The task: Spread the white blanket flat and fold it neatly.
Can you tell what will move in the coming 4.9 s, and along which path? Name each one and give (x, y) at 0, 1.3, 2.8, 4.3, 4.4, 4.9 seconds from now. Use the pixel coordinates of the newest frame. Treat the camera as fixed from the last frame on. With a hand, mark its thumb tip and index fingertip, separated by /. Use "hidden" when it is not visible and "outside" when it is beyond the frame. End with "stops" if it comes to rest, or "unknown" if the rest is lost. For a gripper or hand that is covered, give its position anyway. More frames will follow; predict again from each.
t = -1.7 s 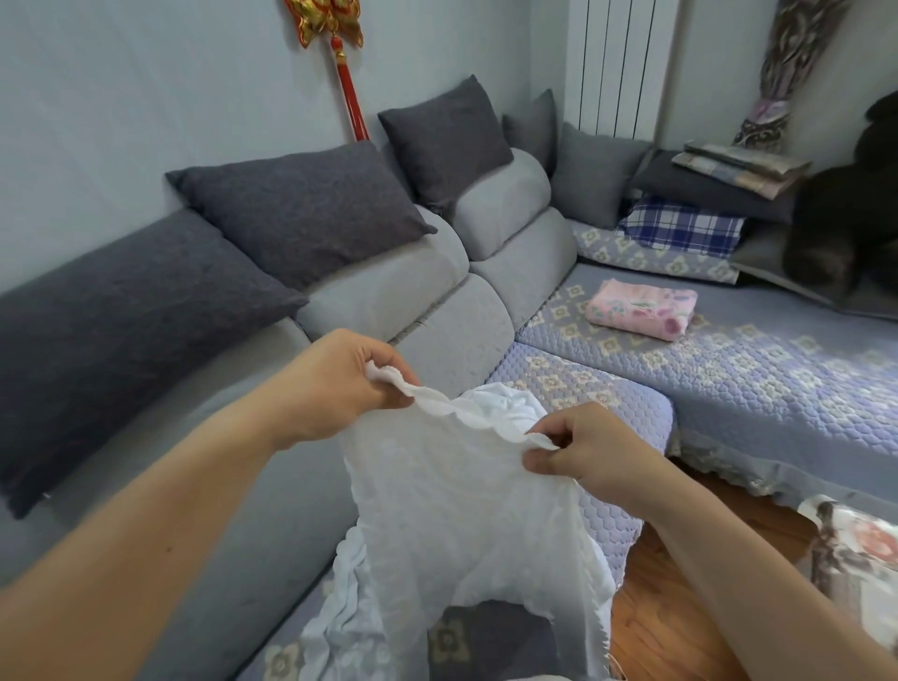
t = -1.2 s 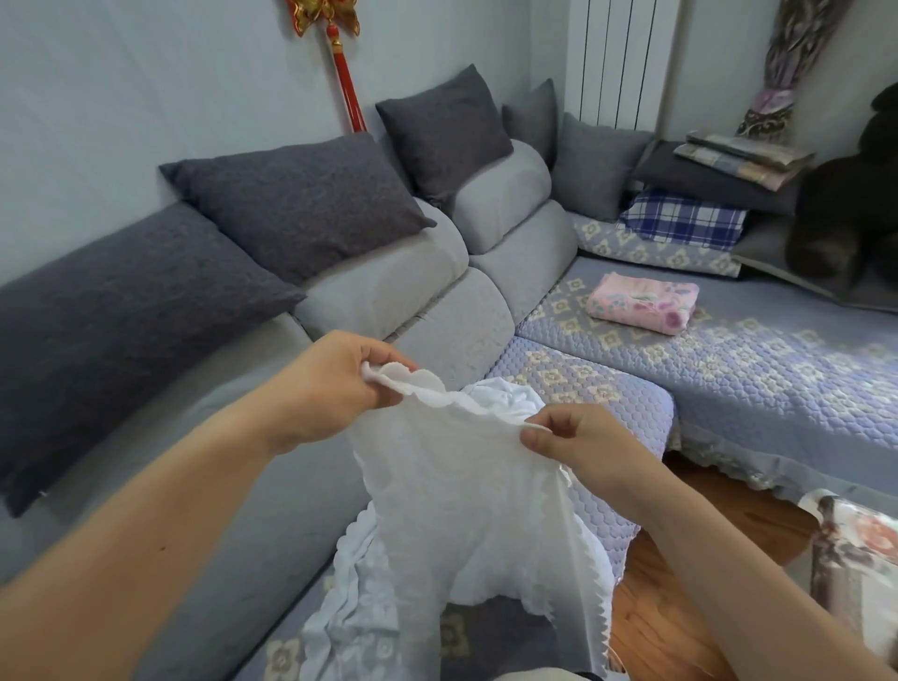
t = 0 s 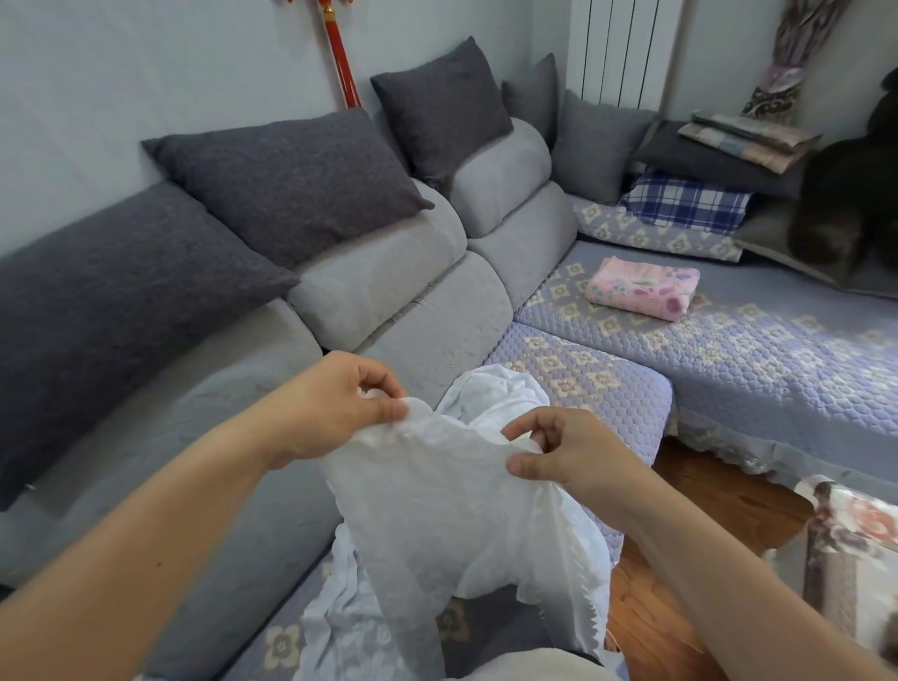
white lace blanket with scalloped edge: (456, 520) (456, 456) (452, 404) (456, 381) (473, 370) (522, 392)
left hand: (411, 406)/(405, 413) (476, 273)/(423, 290) (482, 209)/(440, 224) (366, 227)/(319, 258) (376, 222)/(328, 256) (417, 353)/(423, 339)
right hand: (504, 470)/(503, 443) (497, 428)/(531, 403) (483, 247)/(479, 211) (548, 307)/(528, 311) (550, 281)/(533, 283) (527, 294)/(533, 315)

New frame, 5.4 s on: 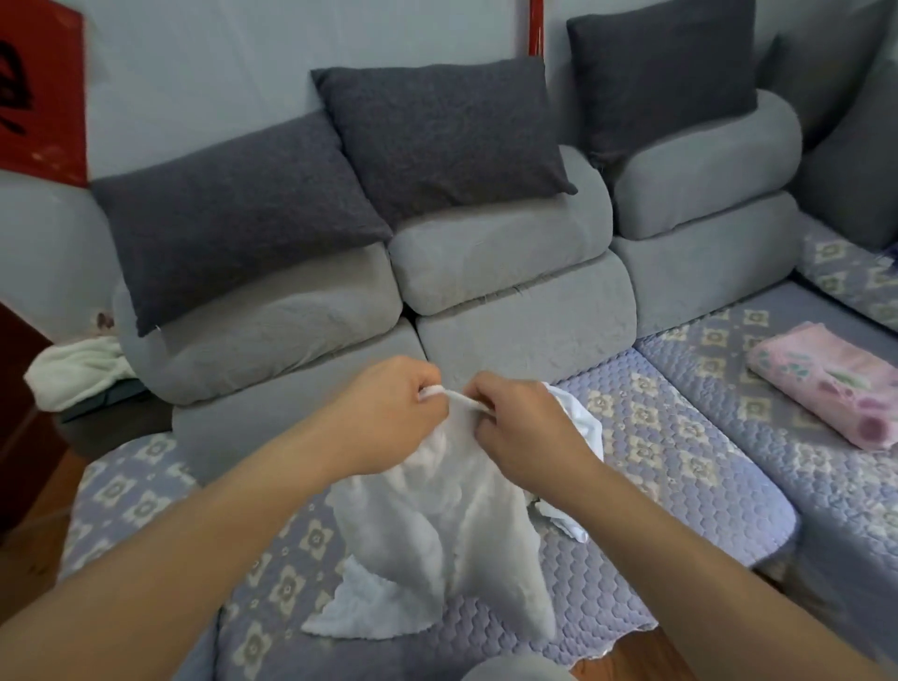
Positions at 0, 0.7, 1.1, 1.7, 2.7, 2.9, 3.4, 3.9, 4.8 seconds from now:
white lace blanket with scalloped edge: (442, 520) (433, 431) (418, 461) (399, 514) (401, 97) (441, 120) outside (572, 229) (838, 211)
left hand: (438, 392)/(408, 408) (333, 271)/(306, 305) (260, 322)/(251, 356) (233, 412)/(223, 424) outside outside unknown
right hand: (487, 415)/(468, 412) (590, 417)/(594, 428) (615, 446)/(617, 457) (614, 532)/(566, 514) outside outside unknown

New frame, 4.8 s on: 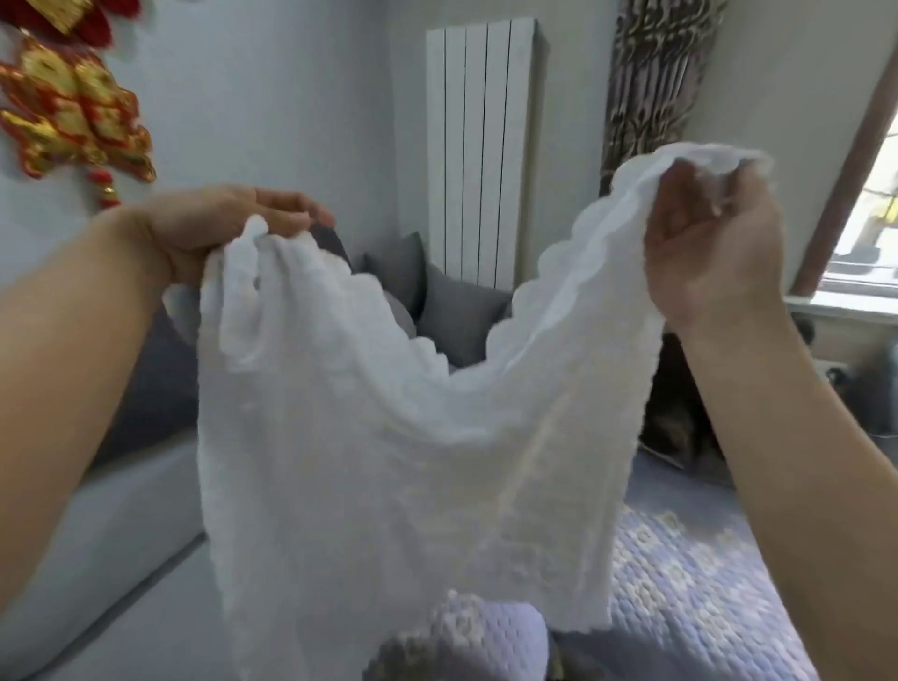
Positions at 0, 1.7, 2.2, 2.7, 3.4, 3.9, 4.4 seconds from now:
white lace blanket with scalloped edge: (421, 470) (581, 517) (578, 554) (567, 546) (537, 516) (521, 513) (509, 495)
left hand: (314, 224)/(331, 228) (461, 616)/(497, 582) outside outside (492, 660)/(517, 636) (479, 595)/(494, 586) (489, 558)/(487, 553)
right hand: (734, 161)/(702, 164) (775, 500)/(771, 499) unknown

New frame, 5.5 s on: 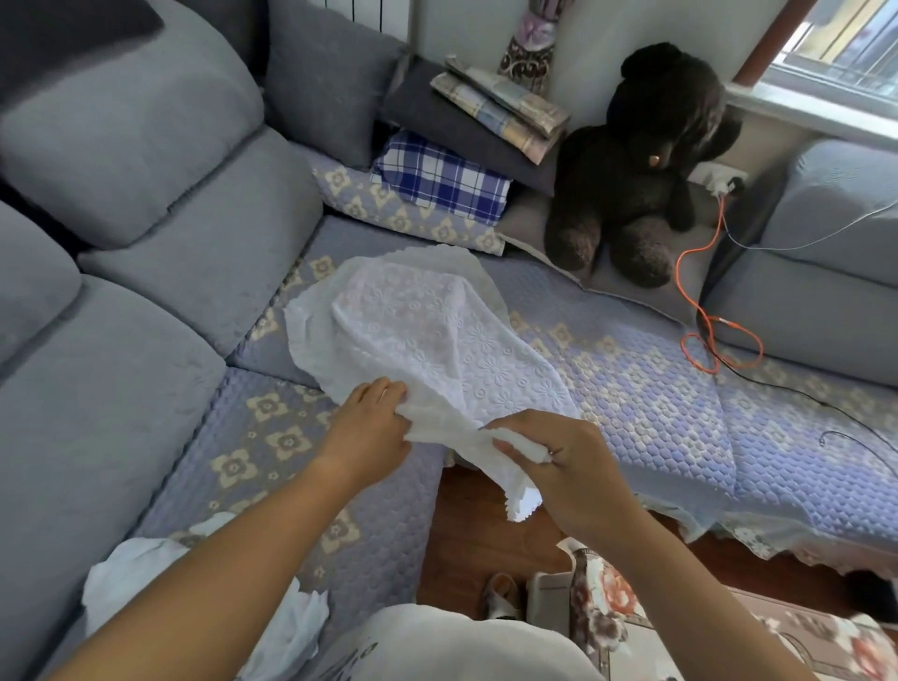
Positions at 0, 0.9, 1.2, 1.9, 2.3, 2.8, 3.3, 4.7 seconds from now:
white lace blanket with scalloped edge: (435, 358) (472, 365) (459, 363) (471, 368) (470, 365) (465, 379) (468, 386) (496, 320)
left hand: (397, 443)/(392, 443) (356, 392)/(380, 366) (356, 424)/(368, 422) (351, 370)/(352, 366) (352, 400)/(385, 375) (358, 422)/(360, 433) (406, 420)/(417, 428) (378, 312)/(387, 303)
right hand: (497, 432)/(479, 424) (624, 328)/(604, 329) (617, 332)/(598, 336) (617, 331)/(599, 330) (624, 333)/(610, 331) (607, 345)/(591, 339) (592, 357)/(580, 359) (603, 195)/(587, 202)

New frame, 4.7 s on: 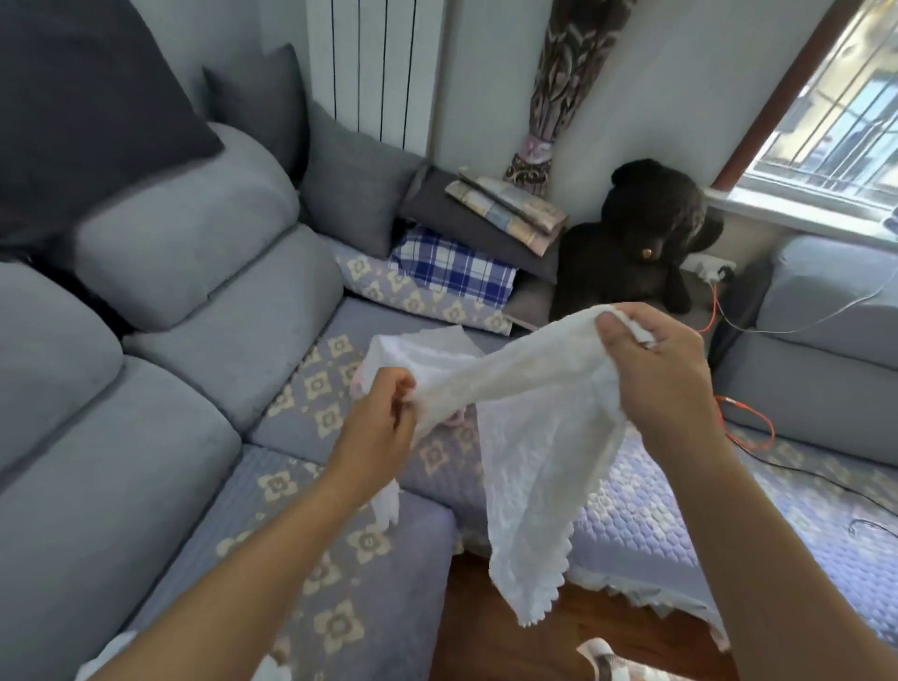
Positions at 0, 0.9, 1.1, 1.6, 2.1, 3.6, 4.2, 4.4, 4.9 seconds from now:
white lace blanket with scalloped edge: (512, 414) (532, 419) (533, 422) (529, 420) (522, 422) (515, 448) (484, 465) (479, 456) (497, 440)
left hand: (404, 401)/(412, 395) (471, 446)/(457, 476) (453, 446)/(450, 447) (410, 448)/(428, 441) (371, 434)/(383, 443) (412, 486)/(412, 508) (458, 441)/(451, 446) (397, 451)/(403, 463) (403, 464)/(418, 439)
right hand: (602, 311)/(589, 318) (612, 269)/(601, 275) (628, 277)/(612, 278) (630, 280)/(615, 281) (613, 304)/(599, 309) (622, 356)/(606, 366) (480, 425)/(473, 428) (487, 402)/(474, 410) (537, 334)/(530, 347)

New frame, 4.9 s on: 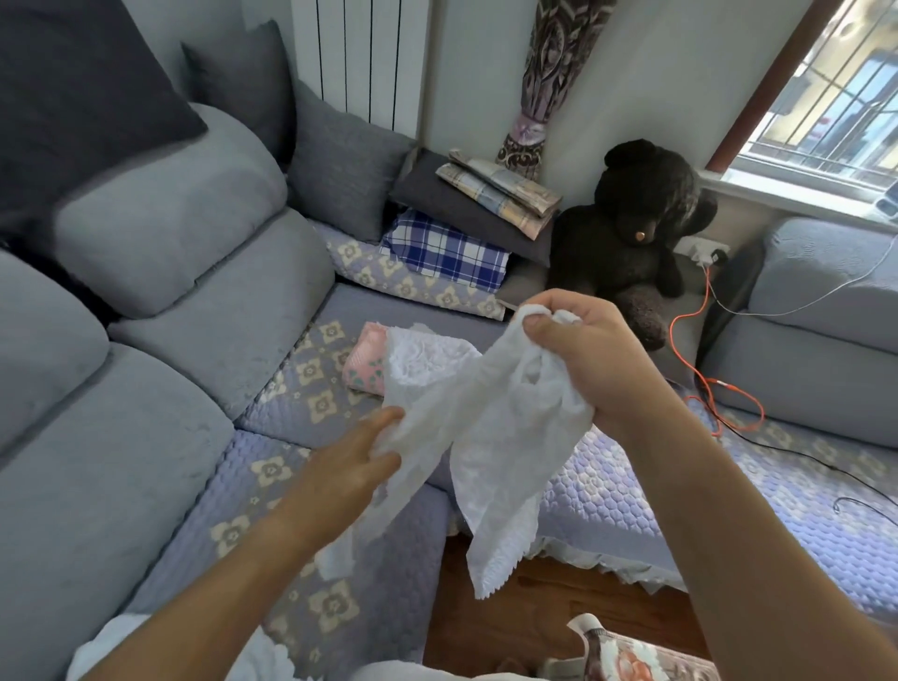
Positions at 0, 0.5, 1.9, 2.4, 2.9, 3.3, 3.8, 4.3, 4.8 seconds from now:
white lace blanket with scalloped edge: (484, 421) (489, 424) (480, 422) (479, 440) (485, 443) (457, 438) (467, 448) stops
left hand: (391, 446)/(406, 422) (459, 488)/(444, 507) (395, 518)/(404, 507) (446, 462)/(429, 443) (421, 445)/(419, 444) (363, 457)/(374, 453) (443, 454)/(438, 456) (313, 492)/(322, 497) (367, 505)/(349, 511)
right hand: (523, 314)/(514, 327) (512, 313)/(500, 326) (548, 303)/(534, 303) (500, 339)/(489, 349) (519, 349)/(509, 361) (507, 348)/(497, 359) (483, 370)/(474, 380) (516, 363)/(505, 370) (562, 362)/(547, 362)

